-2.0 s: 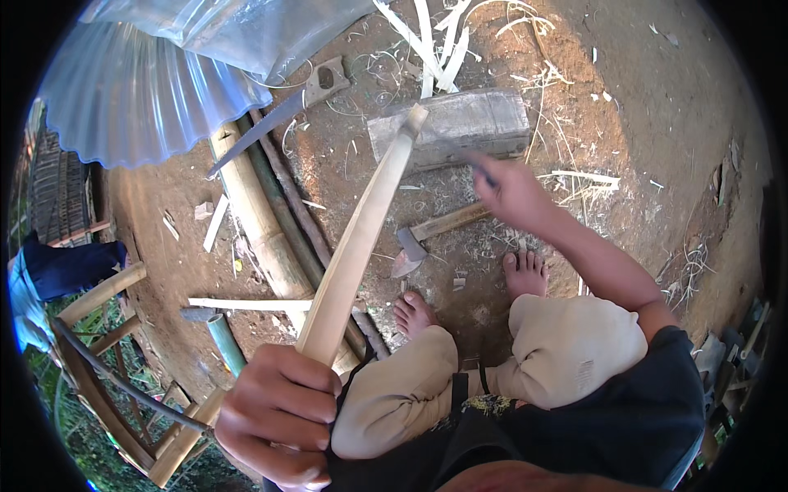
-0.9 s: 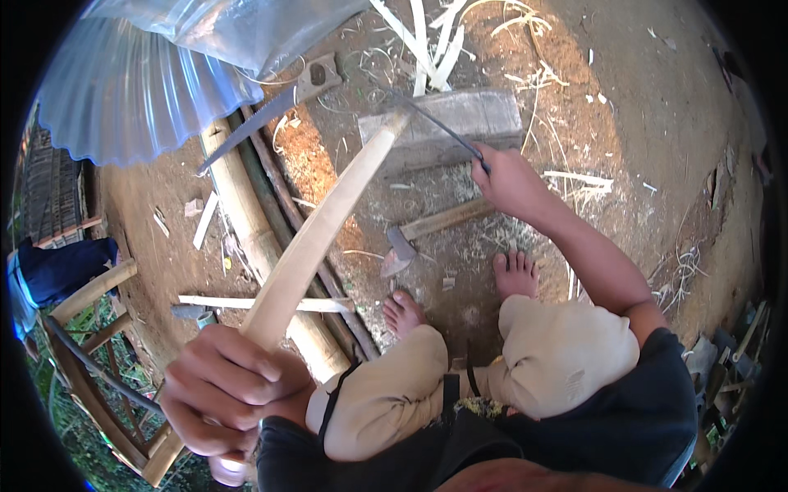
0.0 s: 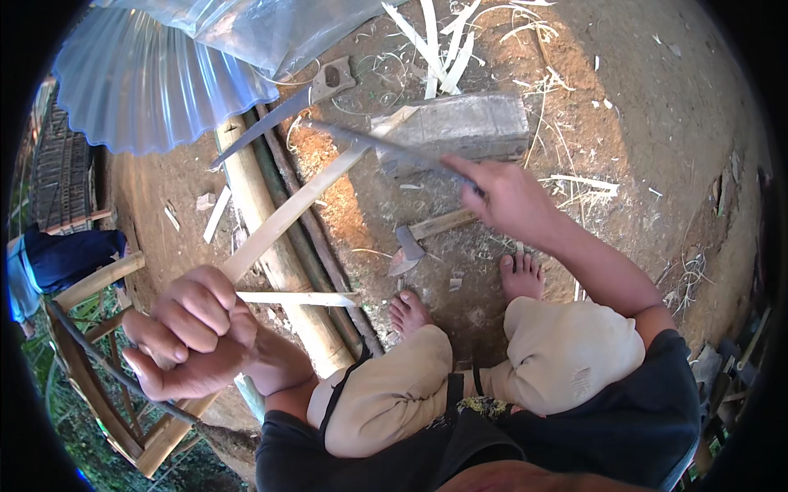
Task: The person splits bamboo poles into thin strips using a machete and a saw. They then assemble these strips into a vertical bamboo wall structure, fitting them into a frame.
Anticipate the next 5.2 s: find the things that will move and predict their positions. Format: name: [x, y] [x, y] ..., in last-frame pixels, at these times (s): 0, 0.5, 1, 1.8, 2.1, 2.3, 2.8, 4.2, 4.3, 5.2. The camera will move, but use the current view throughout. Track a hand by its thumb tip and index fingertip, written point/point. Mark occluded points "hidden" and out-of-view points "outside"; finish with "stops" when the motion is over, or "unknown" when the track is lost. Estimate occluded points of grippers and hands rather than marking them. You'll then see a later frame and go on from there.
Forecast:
flat bamboo strip with green back: [295, 207] [241, 210] [280, 245] [380, 198] [259, 246] [257, 248] [278, 200] [301, 207] [299, 209] [260, 196]
machete with holes in blade: [406, 153] [485, 106] [488, 115] [488, 115] [488, 115] [494, 115] [417, 149] [395, 152] [428, 159] [483, 109]
left hand: [124, 356]/[171, 356] [77, 282]/[105, 253] [136, 198]/[159, 217] [435, 346]/[405, 281] [203, 412]/[249, 329] [118, 408]/[176, 365] [79, 341]/[150, 320] [99, 375]/[151, 358] [99, 370]/[152, 354] [93, 234]/[119, 239]
right hand: [475, 179]/[459, 157] [509, 140]/[509, 117] [452, 193]/[451, 179] [383, 150]/[379, 170] [420, 164]/[423, 169] [511, 178]/[528, 140] [486, 205]/[489, 175] [468, 175]/[483, 163] [470, 170]/[485, 160] [500, 142]/[510, 150]

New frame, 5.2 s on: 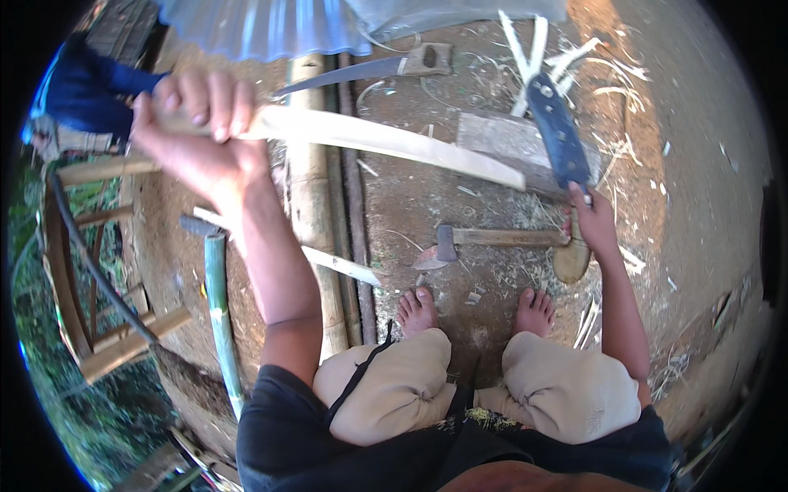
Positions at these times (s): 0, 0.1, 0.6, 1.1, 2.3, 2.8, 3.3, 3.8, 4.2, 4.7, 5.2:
flat bamboo strip with green back: [363, 137] [372, 150] [401, 179] [474, 155] [490, 154] [496, 171] [502, 191] [497, 202] [482, 191] [469, 167] [465, 186]
machete with holes in blade: [565, 150] [566, 155] [562, 154] [562, 154] [448, 192] [454, 216] [509, 149] [598, 95] [598, 116] [439, 268] [466, 182]
left hand: [143, 95]/[174, 112] [161, 76]/[185, 99] [241, 42]/[274, 49] [478, 164]/[494, 176] [472, 212]/[477, 224] [482, 223]/[484, 244] [485, 232]/[490, 253] [460, 248]/[463, 272] [450, 240]/[462, 267] [446, 197]/[465, 217] [446, 223]/[457, 253]
right hand: [569, 186]/[571, 196] [572, 185]/[579, 191] [506, 251]/[490, 250] [493, 230]/[482, 219] [528, 229]/[537, 202] [535, 216]/[542, 205] [570, 182]/[579, 183] [604, 159]/[611, 157] [596, 160]/[603, 163] [518, 264]/[521, 243] [542, 213]/[548, 194]

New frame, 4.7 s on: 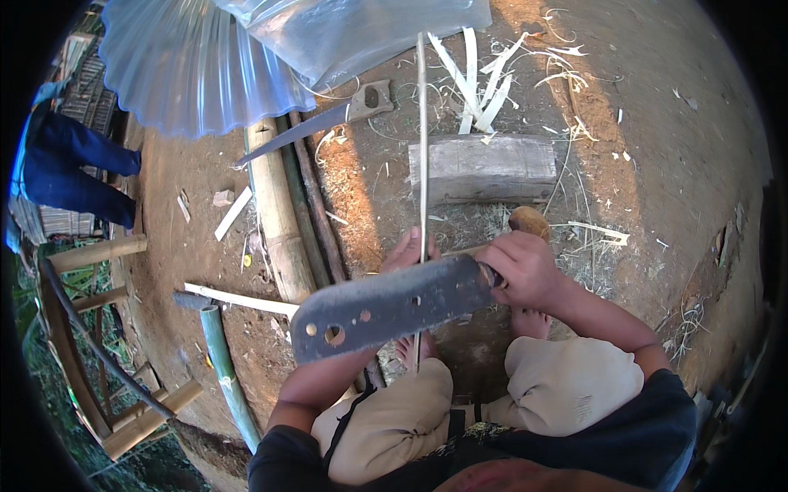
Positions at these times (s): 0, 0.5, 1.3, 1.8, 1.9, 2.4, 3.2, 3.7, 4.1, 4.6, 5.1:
flat bamboo strip with green back: [424, 197] [421, 216] [445, 215] [382, 177] [380, 178] [353, 205] [433, 173] [442, 222] [438, 238] [436, 227] [434, 232]
machete with holes in blade: [412, 299] [421, 212] [477, 124] [552, 163] [510, 160] [500, 173] [578, 125] [405, 293] [438, 217] [427, 234] [429, 212]
left hand: [409, 230]/[431, 245] [410, 255]/[429, 280] [418, 271]/[432, 294] [377, 215]/[400, 243] [374, 192]/[401, 219] [328, 207]/[358, 194] [387, 253]/[378, 268] [415, 264]/[434, 276] [420, 265]/[432, 291] [410, 280]/[420, 302] [423, 281]/[429, 297]
right hand: [493, 276]/[488, 256] [505, 221]/[504, 201] [533, 181]/[537, 171] [538, 173]/[543, 180] [502, 214]/[515, 217] [480, 261]/[490, 244] [548, 165]/[558, 172] [475, 299]/[478, 277] [492, 256]/[502, 239] [493, 256]/[502, 235] [494, 239]/[496, 218]

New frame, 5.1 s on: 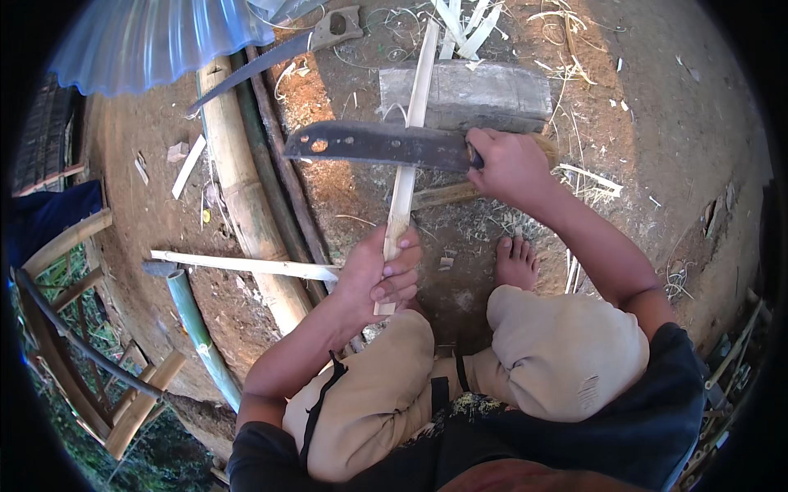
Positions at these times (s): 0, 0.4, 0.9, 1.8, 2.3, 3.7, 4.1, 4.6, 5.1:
flat bamboo strip with green back: [406, 170] [414, 179] [403, 183] [404, 190] [411, 195] [395, 162] [390, 169] [381, 174] [383, 163]
machete with holes in blade: [400, 146] [442, 72] [462, 69] [410, 141] [448, 72] [448, 122] [388, 266] [397, 147] [414, 76]
left hand: [395, 227]/[404, 247] [400, 236]/[410, 265] [383, 252]/[389, 282] [389, 258]/[398, 287] [394, 264]/[402, 291] [372, 206]/[405, 234] [372, 215]/[404, 245] [363, 227]/[385, 265] [364, 232]/[384, 270]
right hand: [476, 178]/[479, 153] [490, 134]/[499, 121] [506, 111]/[515, 108] [488, 147]/[495, 139] [500, 109]/[509, 106] [508, 177]/[515, 164] [480, 244]/[471, 226] [475, 170]/[478, 156] [473, 113]/[478, 107]

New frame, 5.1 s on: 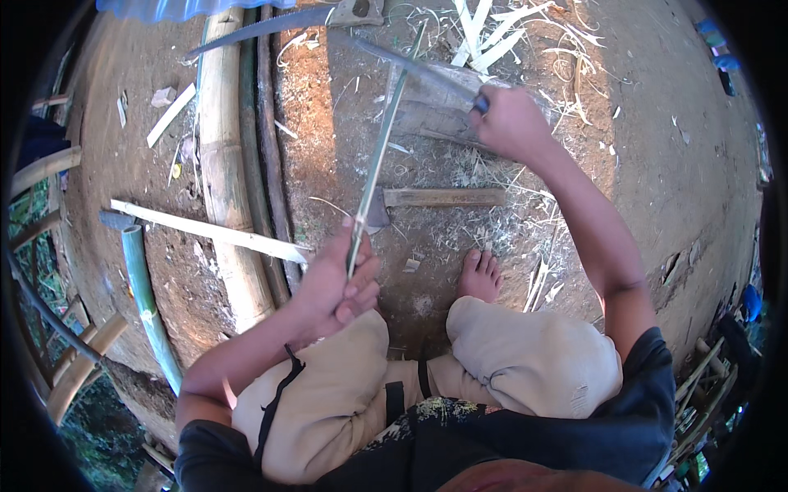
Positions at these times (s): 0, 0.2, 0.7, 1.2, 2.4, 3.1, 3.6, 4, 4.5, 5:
flat bamboo strip with green back: [379, 150] [368, 157] [366, 160] [372, 160] [372, 162] [388, 148] [399, 133] [398, 134] [406, 137] [394, 143]
machete with holes in blade: [425, 74] [393, 114] [383, 130] [451, 40] [460, 42] [346, 238] [366, 218] [370, 208] [372, 203] [359, 236]
left hand: [345, 217]/[359, 259] [335, 227]/[348, 265] [335, 235]/[343, 272] [337, 234]/[344, 273] [332, 235]/[343, 275] [377, 247]/[382, 235] [375, 245]/[385, 228] [376, 235]/[386, 236] [371, 223]/[378, 240] [370, 232]/[374, 248]
right hand: [473, 122]/[479, 118] [467, 126]/[474, 124] [461, 133]/[468, 128] [486, 82]/[492, 84] [490, 72]/[497, 75] [442, 254]/[443, 227] [462, 234]/[459, 209] [466, 226]/[464, 200] [460, 229]/[463, 206] [453, 228]/[455, 210]

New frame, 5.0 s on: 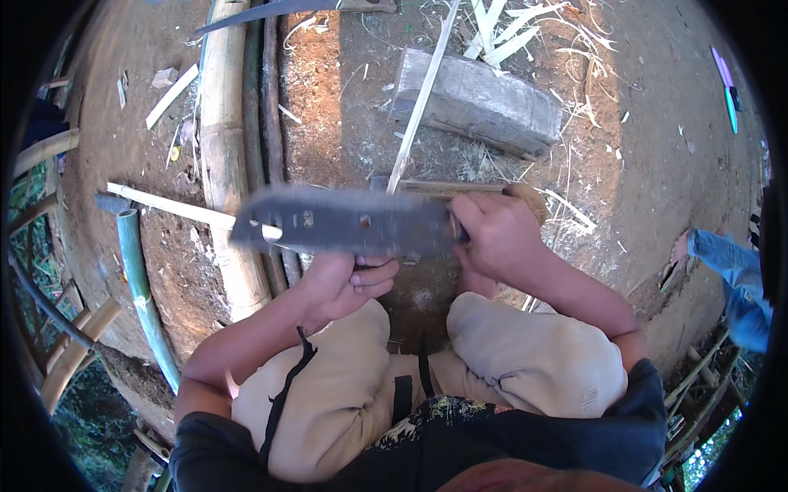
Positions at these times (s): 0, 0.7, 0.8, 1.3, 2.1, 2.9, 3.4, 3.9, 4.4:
flat bamboo strip with green back: [411, 129] [408, 131] [408, 127] [402, 120] [389, 131] [407, 114] [400, 125] stops
machete with holes in blade: [367, 224] [426, 99] [439, 85] [381, 165] [442, 24] [373, 211] [431, 105] [418, 113] [461, 45]
left hand: [380, 220]/[383, 237] [373, 214]/[378, 250] [374, 216]/[379, 252] [367, 221]/[368, 256] [351, 240]/[342, 257] [370, 209]/[375, 242] [358, 221]/[366, 258] [363, 228]/[371, 263] [363, 227]/[372, 263]
right hand: [465, 222]/[469, 204] [491, 164]/[497, 153] [493, 154]/[502, 142] [465, 157]/[475, 146] [488, 51]/[496, 49] [468, 226]/[472, 206] [491, 138]/[497, 130] [490, 138]/[496, 129] [516, 81]/[518, 80]

